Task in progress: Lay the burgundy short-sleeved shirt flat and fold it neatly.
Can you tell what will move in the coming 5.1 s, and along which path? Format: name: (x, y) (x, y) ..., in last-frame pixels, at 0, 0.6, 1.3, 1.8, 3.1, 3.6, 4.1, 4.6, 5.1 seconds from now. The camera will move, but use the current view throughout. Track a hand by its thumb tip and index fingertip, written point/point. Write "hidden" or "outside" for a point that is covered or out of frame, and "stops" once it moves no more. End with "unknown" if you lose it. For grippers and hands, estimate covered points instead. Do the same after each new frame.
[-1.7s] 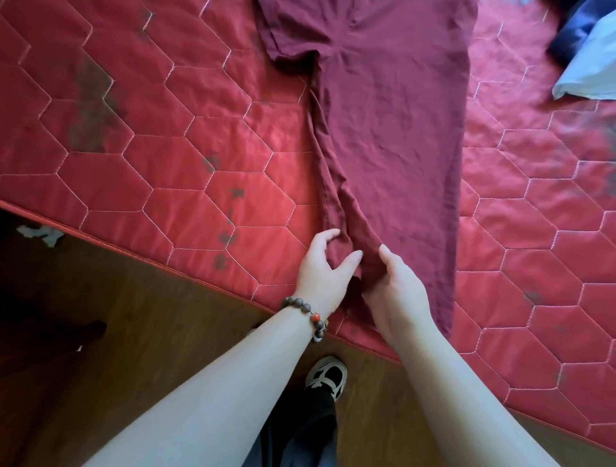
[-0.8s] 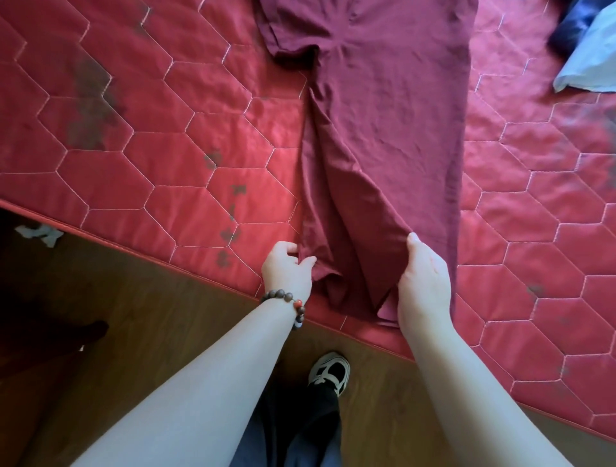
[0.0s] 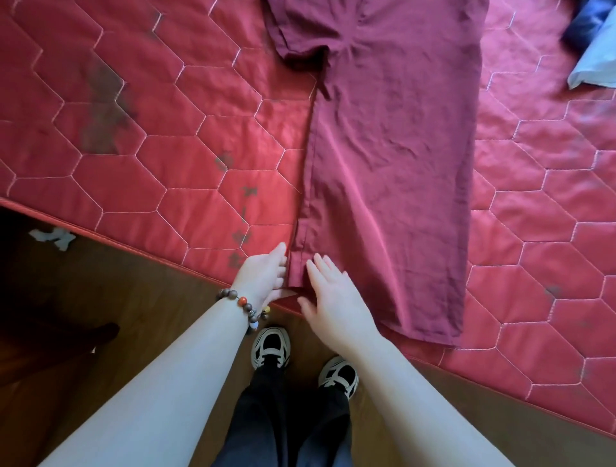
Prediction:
burgundy short-sleeved shirt: (393, 135) (393, 136) (397, 137) (396, 143) (414, 78) (404, 79) (399, 85) (395, 137) (390, 149)
left hand: (287, 247)/(299, 267) (283, 270)/(281, 281) (309, 236)/(293, 248) (322, 170)/(314, 186) (375, 65)/(372, 59) (384, 78)/(366, 45) (383, 71)/(370, 42) (329, 225)/(313, 189) (331, 291)/(328, 244)
right hand: (302, 292)/(308, 252) (408, 307)/(413, 284) (459, 242)/(478, 246) (458, 194)/(483, 192) (370, 92)/(366, 67) outside (438, 55)/(451, 36) (423, 242)/(448, 218) (401, 304)/(421, 264)

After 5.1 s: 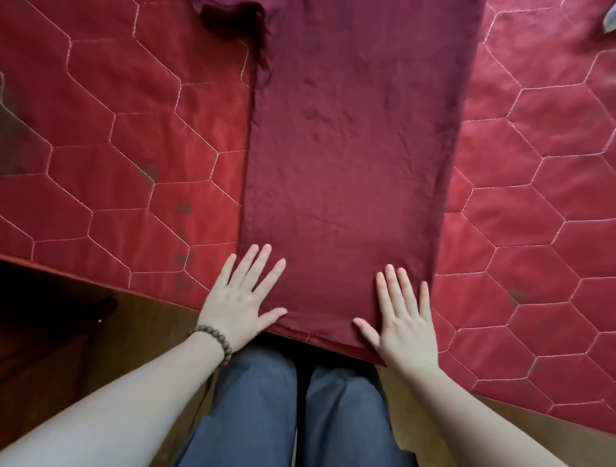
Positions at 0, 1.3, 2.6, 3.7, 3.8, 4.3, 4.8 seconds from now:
burgundy short-sleeved shirt: (351, 135) (354, 19) (378, 60) (379, 34) (373, 24) (377, 45) (371, 80)
left hand: (284, 304)/(281, 255) (326, 82)/(311, 18) (321, 26)/outside (336, 65)/(317, 2) (335, 65)/(315, 4) (336, 64)/outside (325, 84)/(310, 14)
right hand: (357, 313)/(381, 271) outside outside outside outside outside (413, 131)/(444, 91)

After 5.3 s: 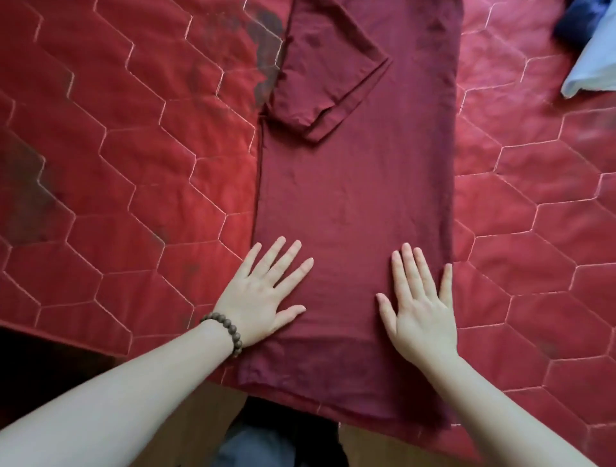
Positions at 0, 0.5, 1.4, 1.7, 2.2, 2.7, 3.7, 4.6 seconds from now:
burgundy short-sleeved shirt: (356, 183) (352, 203) (338, 198) (346, 165) (345, 159) (346, 140) (354, 122) (352, 112)
left hand: (302, 302)/(308, 257) (230, 289)/(270, 264) (258, 222)/(255, 230) (247, 132)/(256, 121) (280, 97)/(280, 95) (284, 40)/(281, 46) (352, 63)/(350, 32) (319, 160)/(318, 125)
right hand: (381, 292)/(398, 253) (470, 338)/(425, 289) (405, 226)/(402, 232) (469, 138)/(455, 142) (421, 101)/(424, 107) (435, 45)/(438, 59) (360, 57)/(369, 24) (369, 154)/(380, 119)

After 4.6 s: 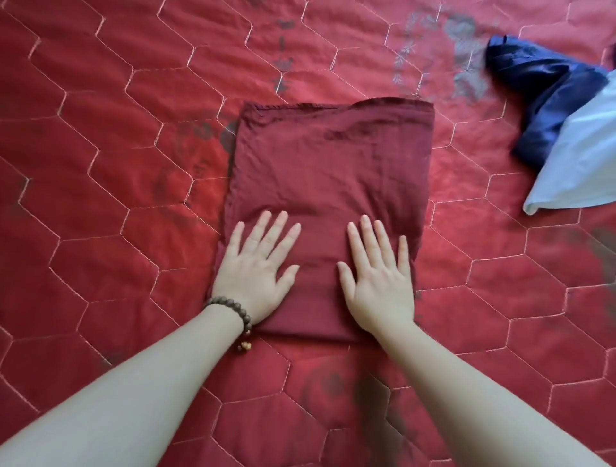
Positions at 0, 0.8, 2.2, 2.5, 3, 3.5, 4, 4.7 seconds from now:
burgundy short-sleeved shirt: (325, 220) (328, 222) (366, 288) (360, 294) (460, 90) (379, 230) (343, 287) (330, 290)
left hand: (292, 267)/(292, 228) (262, 327)/(283, 287) (395, 243)/(401, 179) (393, 238)/(374, 205) (425, 47)/(429, 14) (301, 290)/(316, 268) (266, 378)/(254, 311) (248, 289)/(241, 249)
right hand: (343, 263)/(354, 226) (333, 333)/(349, 285) (418, 264)/(452, 215) (417, 263)/(447, 254) (571, 120)/outside (422, 330)/(422, 314) (338, 399)/(355, 377) (374, 244)/(371, 206)

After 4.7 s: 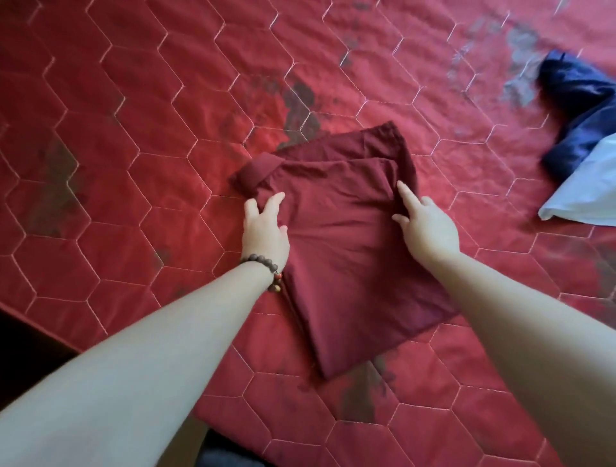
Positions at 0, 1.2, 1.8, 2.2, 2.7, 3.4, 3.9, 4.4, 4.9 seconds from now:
burgundy short-sleeved shirt: (346, 246) (344, 254) (347, 244) (346, 248) (351, 223) (344, 205) (338, 206) stops
left hand: (280, 226)/(282, 192) (325, 187)/(315, 149) (301, 305)/(301, 262) (224, 265)/(263, 242) (283, 225)/(269, 239) (264, 186)/(255, 205) (307, 187)/(305, 157) (306, 204)/(307, 166) (295, 195)/(288, 165)
right hand: (394, 214)/(400, 181) (381, 222)/(395, 191) (347, 310)/(353, 273) (457, 305)/(433, 262) (419, 249)/(419, 257) (414, 219)/(406, 220) (347, 192)/(354, 171) (358, 211)/(369, 179) (390, 214)/(408, 195)

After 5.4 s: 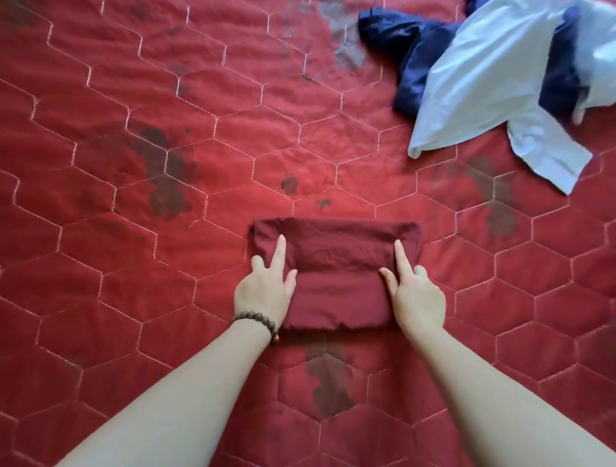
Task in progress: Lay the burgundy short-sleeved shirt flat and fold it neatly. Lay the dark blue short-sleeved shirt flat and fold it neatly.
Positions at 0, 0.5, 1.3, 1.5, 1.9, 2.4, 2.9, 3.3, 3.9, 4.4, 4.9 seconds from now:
burgundy short-sleeved shirt: (335, 273) (479, 290) (505, 268) (505, 268) (505, 268) (505, 268) (505, 268) hidden hidden hidden hidden
dark blue short-sleeved shirt: (422, 53) (422, 53) (422, 53) (422, 53) (424, 46) outside hidden hidden hidden hidden hidden
left hand: (293, 267)/(278, 233) (437, 286)/(422, 250) (367, 184)/(345, 151) (349, 164)/(325, 137) (344, 173)/(321, 146) (379, 91)/(366, 59) unknown
right hand: (384, 267)/(401, 239) (521, 286)/(536, 260) (484, 192)/(492, 164) (418, 121)/(424, 85) (412, 87)/(400, 86) outside unknown

